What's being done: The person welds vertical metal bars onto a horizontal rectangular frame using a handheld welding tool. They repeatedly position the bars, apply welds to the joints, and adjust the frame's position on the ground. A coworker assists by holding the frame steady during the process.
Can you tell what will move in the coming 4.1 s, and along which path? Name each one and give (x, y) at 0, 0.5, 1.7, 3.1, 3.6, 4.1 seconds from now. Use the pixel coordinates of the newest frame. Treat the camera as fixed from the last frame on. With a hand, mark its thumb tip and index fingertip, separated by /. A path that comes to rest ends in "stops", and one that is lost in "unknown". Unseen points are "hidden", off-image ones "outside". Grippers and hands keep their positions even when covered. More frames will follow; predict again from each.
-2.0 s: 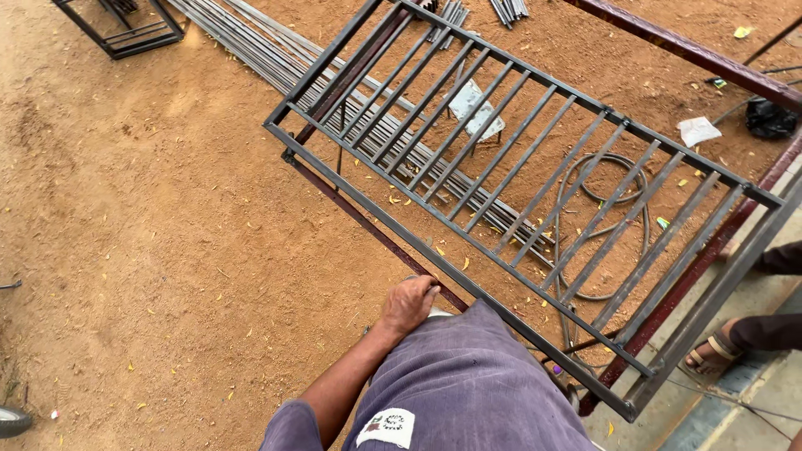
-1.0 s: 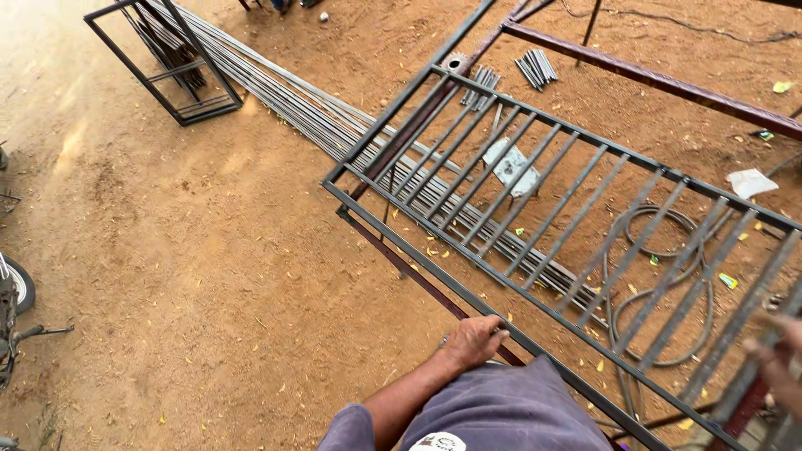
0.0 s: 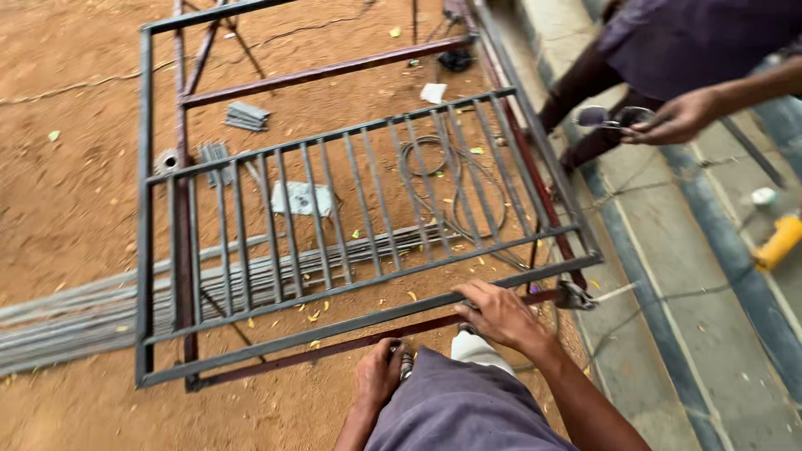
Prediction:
dark safety glasses: hidden (575, 138) (416, 305) hidden hidden hidden
left hand: (404, 347)/(398, 340) (406, 336)/(401, 330) (391, 312)/(388, 303) outside outside (358, 220)/(353, 216)
right hand: (459, 308)/(459, 288) (585, 186)/(594, 155) (441, 284)/(444, 279) (530, 350)/(534, 346) (530, 345)/(532, 342) (515, 278)/(516, 278)

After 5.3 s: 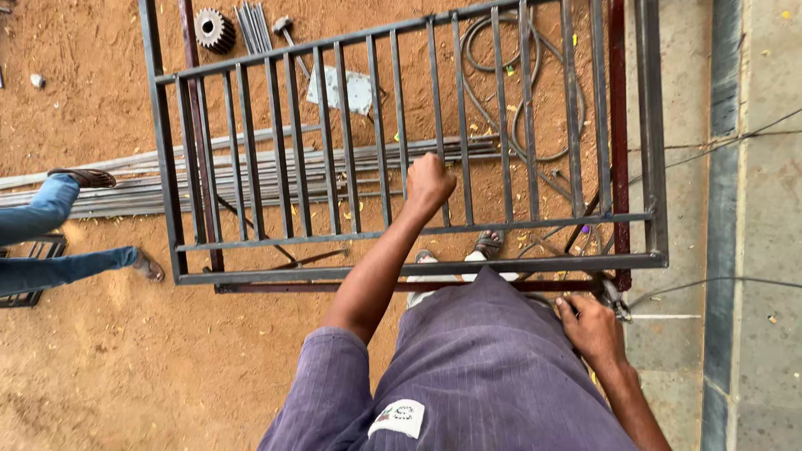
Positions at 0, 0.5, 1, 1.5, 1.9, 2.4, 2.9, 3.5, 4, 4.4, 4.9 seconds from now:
welding electrode holder: (610, 297) (610, 297) (604, 286) (526, 272) (410, 249) (396, 218) (427, 219) (426, 215) stops
left hand: (442, 176)/(439, 181) (445, 178)/(439, 179) (445, 167)/(460, 158) (450, 172)/(451, 167) (451, 172)/(450, 168) (447, 172)/(446, 171) (443, 178)/(448, 174) stops
right hand: (560, 301)/(566, 299) (576, 305)/(581, 300) (600, 286)/(614, 272) (615, 330)/(622, 320) (500, 334)/(514, 323) (461, 309)/(496, 299) (439, 310)/(491, 294) (435, 308)/(486, 285) (433, 308)/(483, 281) stops

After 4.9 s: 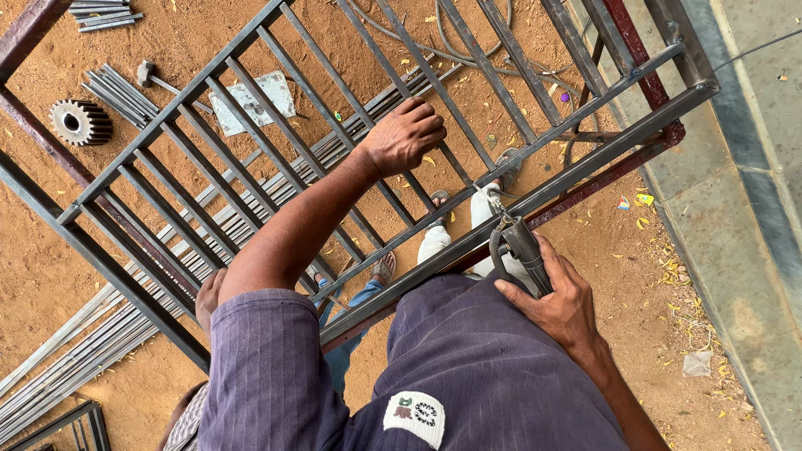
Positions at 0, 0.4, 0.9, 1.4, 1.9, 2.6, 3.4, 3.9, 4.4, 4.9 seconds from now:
welding electrode holder: (523, 252) (523, 252) (527, 260) (543, 250) (551, 248) (741, 268) (704, 246) (666, 210) (623, 172) (629, 169)
left hand: (431, 146)/(441, 133) (429, 145)/(443, 133) (437, 144)/(442, 134) (426, 150)/(440, 143) (430, 148)/(439, 136) (432, 141)/(439, 137) (452, 150)/(446, 145) (449, 141)/(439, 143) (429, 122)/(418, 128) (460, 114)/(455, 113)
right hand: (498, 287)/(536, 233) (500, 288)/(539, 234) (501, 285)/(540, 231) (512, 280)/(551, 234) (518, 277)/(561, 233) (681, 271)/(730, 270) (655, 245)/(693, 246) (645, 200)/(669, 197) (599, 171)/(612, 166) (586, 196)/(598, 186)

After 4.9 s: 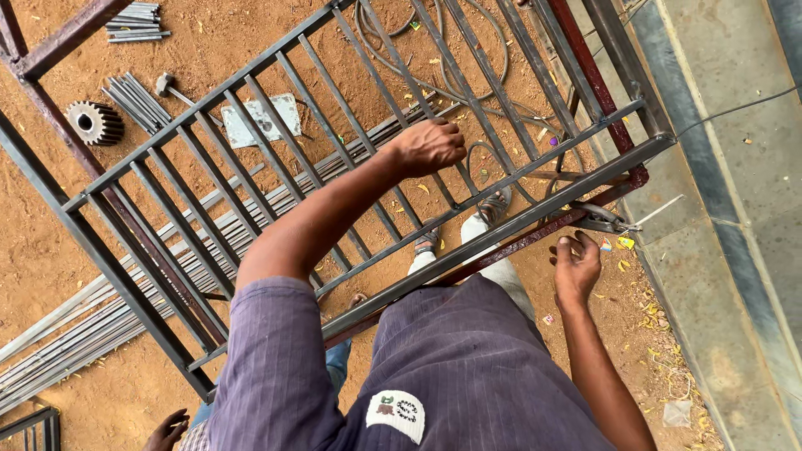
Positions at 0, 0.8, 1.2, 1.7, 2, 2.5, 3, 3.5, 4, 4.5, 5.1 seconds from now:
welding electrode holder: (601, 220) (601, 220) (601, 220) (601, 228) (603, 243) (527, 266) (494, 270) stops
left hand: (451, 151)/(447, 150) (449, 161)/(446, 152) (450, 161)/(448, 154) (449, 166)/(446, 161) stops
right hand: (564, 241)/(576, 232) (559, 240)/(562, 234) (574, 245)/(589, 239) (580, 229)/(591, 221) (598, 251)/(608, 241) (500, 286)/(543, 258) (470, 295)/(516, 253) stops

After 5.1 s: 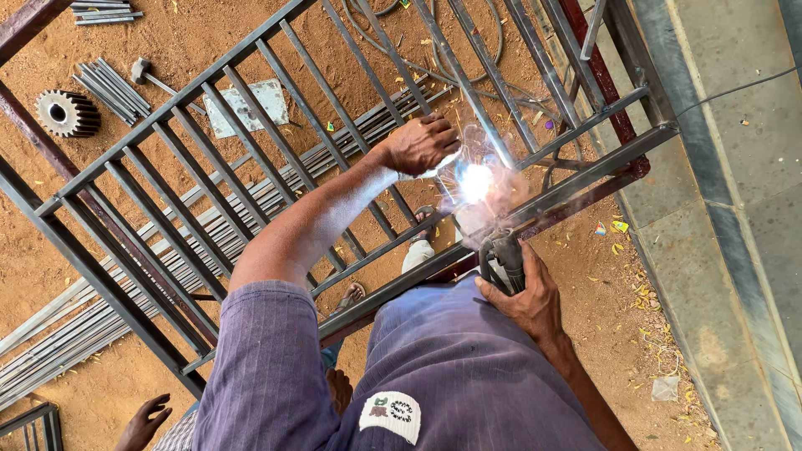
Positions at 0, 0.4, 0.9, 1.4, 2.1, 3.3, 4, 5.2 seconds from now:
welding electrode holder: (505, 261) (551, 253) (639, 249) (625, 232) (608, 216) hidden (650, 146) (650, 146)
left hand: (448, 157)/(449, 147) (448, 154)/(445, 148) (451, 151)/(448, 146) (464, 147)/(447, 151) (370, 37)/(355, 43) (433, 125)/(430, 124) (442, 226)/(437, 216) (319, 157)/(298, 160)
right hand: (481, 283)/(518, 242) (512, 267)/(560, 239) (612, 245)/(637, 238) (606, 225)/(632, 221) (578, 215)/(593, 208) (575, 66)/(590, 51) outside outside

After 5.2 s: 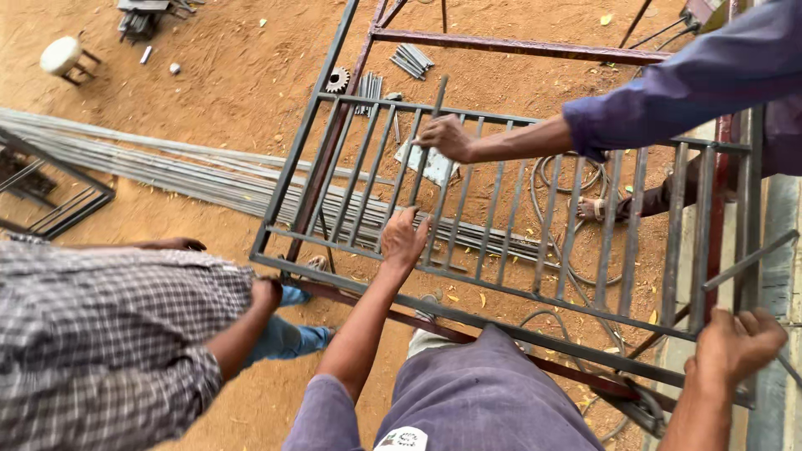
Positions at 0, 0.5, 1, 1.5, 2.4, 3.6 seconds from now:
left hand: (429, 219)/(416, 209) (424, 143)/(432, 153) (419, 145)/(434, 150) (406, 159)/(428, 168) (403, 168)/(426, 186) (399, 195)/(399, 200)
right hand: (716, 317)/(751, 315) (673, 358)/(697, 360) (651, 343)/(673, 344) (636, 310)/(655, 310) (586, 294)/(597, 290) (569, 345)/(565, 349)

